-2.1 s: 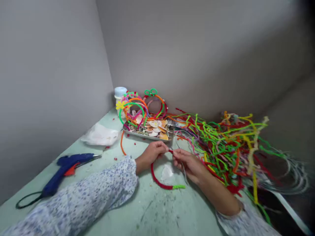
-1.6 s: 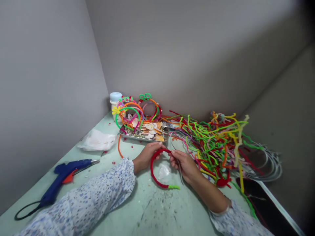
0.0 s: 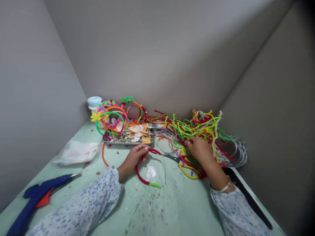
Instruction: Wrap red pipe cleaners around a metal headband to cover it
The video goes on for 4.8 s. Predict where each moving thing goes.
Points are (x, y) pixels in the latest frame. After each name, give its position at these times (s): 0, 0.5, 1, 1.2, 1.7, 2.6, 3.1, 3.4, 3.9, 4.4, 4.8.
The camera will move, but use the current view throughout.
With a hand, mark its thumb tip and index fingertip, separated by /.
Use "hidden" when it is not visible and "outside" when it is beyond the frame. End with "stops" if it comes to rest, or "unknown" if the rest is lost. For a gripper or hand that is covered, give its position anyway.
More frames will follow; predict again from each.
metal headband partly wrapped in red and green: (143, 153) (147, 160) (151, 162) stops
short folded red pipe cleaner: (203, 174) (203, 174) (203, 174) (203, 175) (195, 156) (171, 156) (175, 142) hidden hidden hidden hidden
left hand: (149, 148)/(150, 150) (154, 155)/(156, 156) (155, 157)/(157, 156) (155, 157)/(157, 158) stops
right hand: (187, 141)/(188, 143) (201, 147)/(200, 151) unknown

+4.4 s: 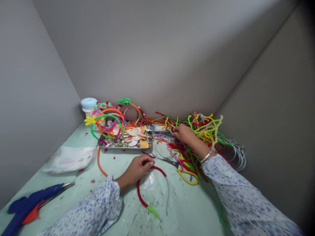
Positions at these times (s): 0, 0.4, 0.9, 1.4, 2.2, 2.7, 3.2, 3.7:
long red pipe cleaner: (164, 116) (164, 116) (164, 117) (176, 110) (180, 107) (183, 106) (187, 104) (187, 105)
left hand: (154, 163)/(154, 165) (154, 163)/(154, 165) (153, 161)/(154, 163) (153, 161)/(154, 162) (153, 161)/(154, 163) (153, 161)/(154, 163) (161, 152)/(163, 150) (184, 125)/(186, 118)
right hand: (175, 133)/(175, 132) (177, 133)/(177, 134) (175, 134)/(176, 134) (182, 127)/(181, 128) (190, 118)/(189, 119) unknown

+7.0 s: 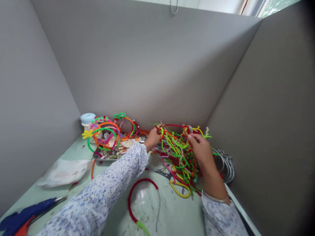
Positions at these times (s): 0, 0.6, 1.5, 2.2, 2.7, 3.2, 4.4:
long red pipe cleaner: (176, 126) (194, 115) (160, 144) (162, 144) (166, 138) (169, 140) (153, 152)
left hand: (167, 135)/(164, 125) (159, 124)/(159, 121) (158, 171)/(155, 177) (158, 174)/(154, 180) (160, 177)/(157, 181) (161, 180)/(158, 185) (148, 160)/(152, 166)
right hand: (188, 136)/(187, 136) (192, 135)/(190, 134) (161, 151)/(160, 150) (161, 150)/(162, 151) (161, 145)/(163, 150) (167, 145)/(168, 147) (155, 147)/(156, 151)

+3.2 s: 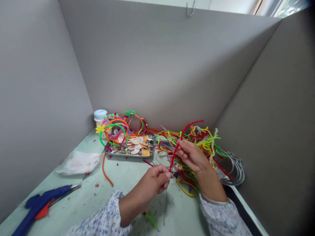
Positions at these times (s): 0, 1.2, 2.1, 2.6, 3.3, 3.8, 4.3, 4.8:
long red pipe cleaner: (181, 138) (164, 148) (162, 160) (160, 159) (159, 161) (171, 193) (168, 195) (162, 198)
left hand: (173, 174)/(170, 179) (160, 155)/(163, 161) (164, 161)/(164, 168) (162, 161)/(163, 167) (162, 161)/(161, 165) (164, 162)/(161, 155) (160, 162)/(158, 159) (161, 162)/(160, 162)
right hand: (178, 142)/(179, 144) (167, 143)/(167, 147) (174, 141)/(174, 143) (183, 137)/(181, 139) (182, 141)/(180, 144) (159, 156)/(159, 159) (161, 156)/(160, 156) (162, 157)/(160, 158)

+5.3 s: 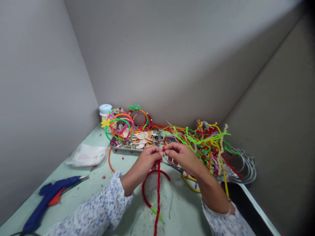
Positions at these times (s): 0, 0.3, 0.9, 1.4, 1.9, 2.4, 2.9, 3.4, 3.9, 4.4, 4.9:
long red pipe cleaner: (158, 193) (160, 194) (152, 194) (152, 193) (149, 195) (145, 195) (126, 177) (146, 197) (144, 196) (135, 195) (138, 194)
right hand: (167, 152)/(164, 153) (166, 154)/(164, 154) (167, 154)/(165, 154) (167, 154)/(164, 154) (165, 152)/(164, 153) (166, 154)/(164, 154) (171, 151)/(167, 152) (169, 145)/(168, 153) (166, 148)/(168, 150) (166, 145)/(165, 148) (165, 144)/(165, 146)

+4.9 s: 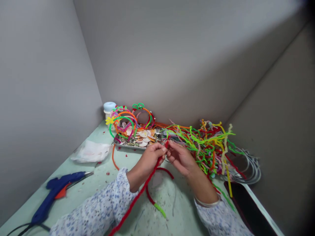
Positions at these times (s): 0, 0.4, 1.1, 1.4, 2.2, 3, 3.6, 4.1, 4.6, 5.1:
long red pipe cleaner: (142, 190) (141, 190) (146, 184) (148, 182) (161, 170) (168, 153) (180, 150) (184, 147) (188, 144) (188, 144)
left hand: (168, 149)/(165, 153) (169, 150)/(166, 154) (168, 149)/(171, 156) (168, 148)/(172, 154) (169, 150)/(173, 161) (170, 151)/(172, 158) (173, 155)/(176, 165) (175, 157)/(176, 166) (173, 159)/(171, 162) (171, 157)/(167, 162)
right hand: (169, 142)/(169, 145) (167, 144)/(168, 148) (173, 139)/(174, 142) (174, 138)/(174, 142) (184, 134)/(186, 136) (195, 130)/(191, 134) (193, 133)/(192, 133) (197, 132)/(197, 133) (202, 131)/(203, 131) (205, 131)/(206, 130)

